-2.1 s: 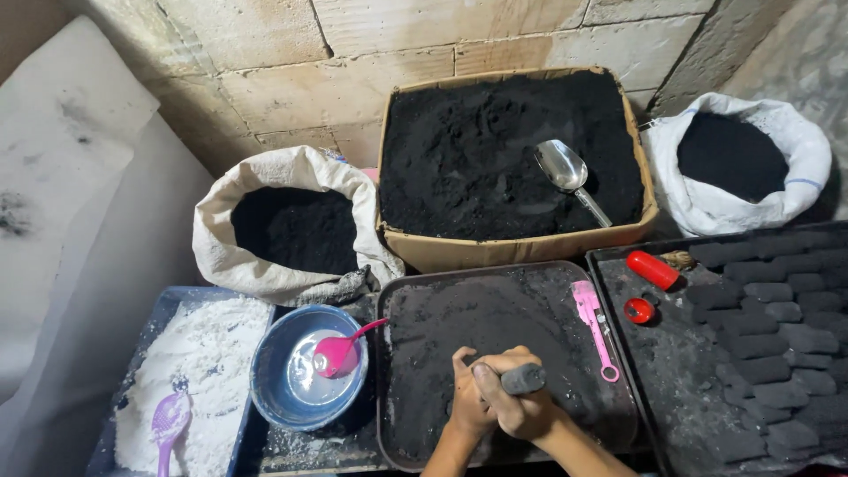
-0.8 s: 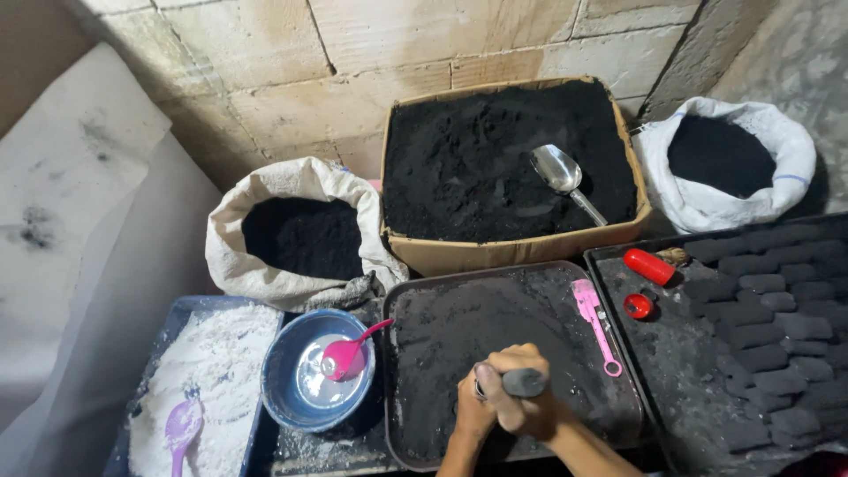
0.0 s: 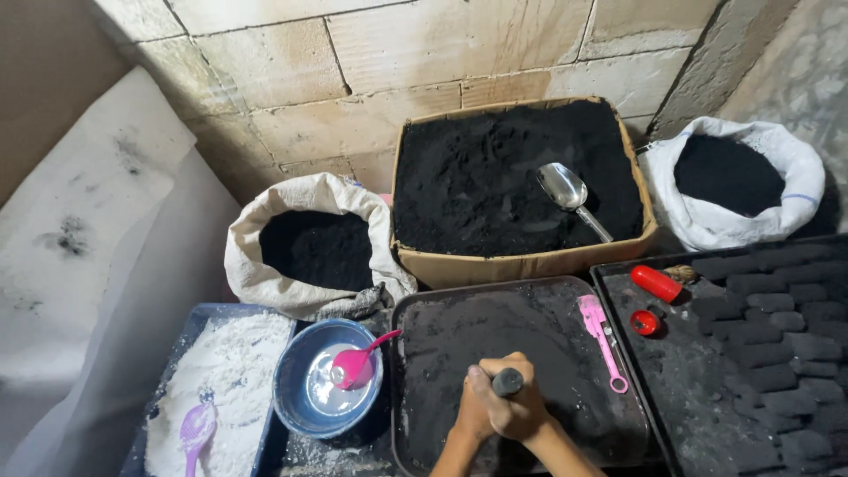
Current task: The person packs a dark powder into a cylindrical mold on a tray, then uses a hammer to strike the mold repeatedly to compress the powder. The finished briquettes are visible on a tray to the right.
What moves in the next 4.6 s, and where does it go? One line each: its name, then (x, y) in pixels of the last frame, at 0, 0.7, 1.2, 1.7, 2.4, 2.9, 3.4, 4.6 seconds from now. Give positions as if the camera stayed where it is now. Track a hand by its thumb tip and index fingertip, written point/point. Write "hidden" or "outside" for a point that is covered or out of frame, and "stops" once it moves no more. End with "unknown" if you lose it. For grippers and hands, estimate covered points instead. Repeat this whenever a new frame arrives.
dark gray tamping rod: (502, 384) (498, 365) (504, 359) (504, 352) (504, 367) (481, 359) (507, 375) (513, 370)
left hand: (503, 373)/(506, 381) (505, 373)/(505, 363) (502, 367)/(505, 368) (498, 367)/(499, 363) (507, 388)/(501, 378) (511, 388)/(503, 385) (511, 388)/(502, 392) (513, 390)/(500, 397)
right hand: (470, 367)/(506, 393) (466, 355)/(503, 381) (470, 350)/(507, 377) (472, 347)/(498, 380) (473, 357)/(500, 386) (454, 359)/(488, 386) (476, 370)/(499, 398) (482, 369)/(508, 395)

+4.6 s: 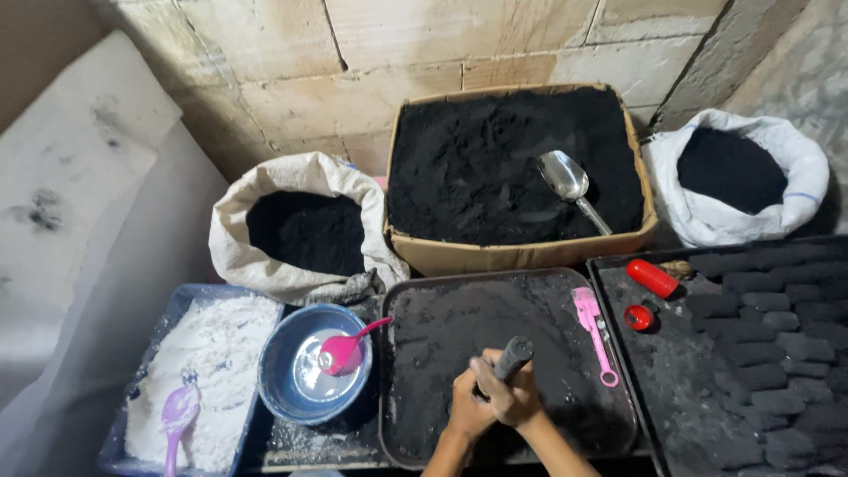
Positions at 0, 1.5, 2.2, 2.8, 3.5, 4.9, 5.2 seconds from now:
dark gray tamping rod: (505, 366) (552, 390) (511, 367) (516, 397) (503, 372) (546, 378) (529, 385)
right hand: (474, 364)/(499, 391) (514, 365)/(525, 403) (477, 357)/(491, 391) (479, 372)/(502, 402) (475, 355)/(493, 389) (503, 395)/(505, 388) (494, 396)/(496, 397)

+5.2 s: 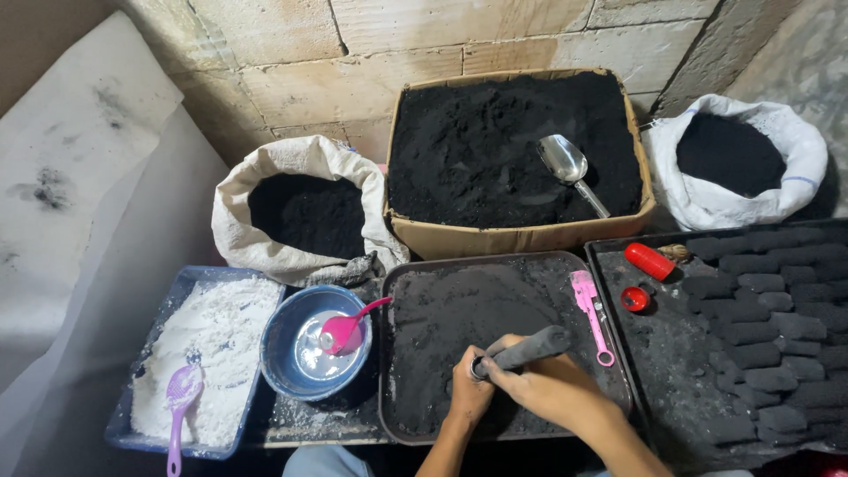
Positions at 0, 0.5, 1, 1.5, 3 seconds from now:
dark gray tamping rod: (521, 354) (494, 326) (483, 312) (476, 317) (501, 367)
right hand: (487, 364)/(489, 366) (485, 296)/(504, 326) (477, 269)/(506, 332) (462, 277)/(492, 339) (470, 351)/(495, 380)

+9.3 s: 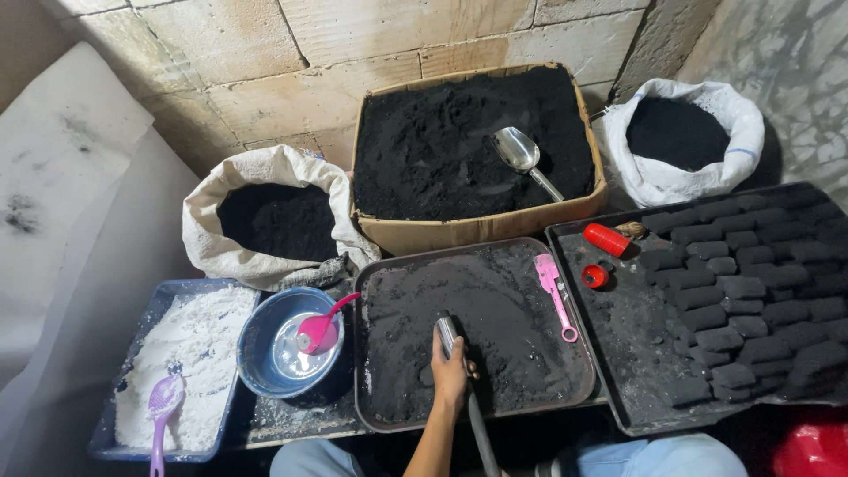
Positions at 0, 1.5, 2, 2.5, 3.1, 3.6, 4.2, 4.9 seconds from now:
metal tube mold: (450, 341) (450, 342) (448, 342) (446, 324) (444, 315) (440, 317) (437, 324) (438, 325)
freshly pressed charcoal briquette: hidden (442, 316) (440, 313) (438, 294) (437, 287) (433, 289) (428, 294) (430, 295)
left hand: (459, 339)/(436, 326) (460, 341)/(436, 327) (458, 341)/(433, 328) (455, 321)/(434, 307) (452, 312)/(432, 299) (449, 315)/(426, 302) (446, 322)/(423, 310) (446, 322)/(423, 312)

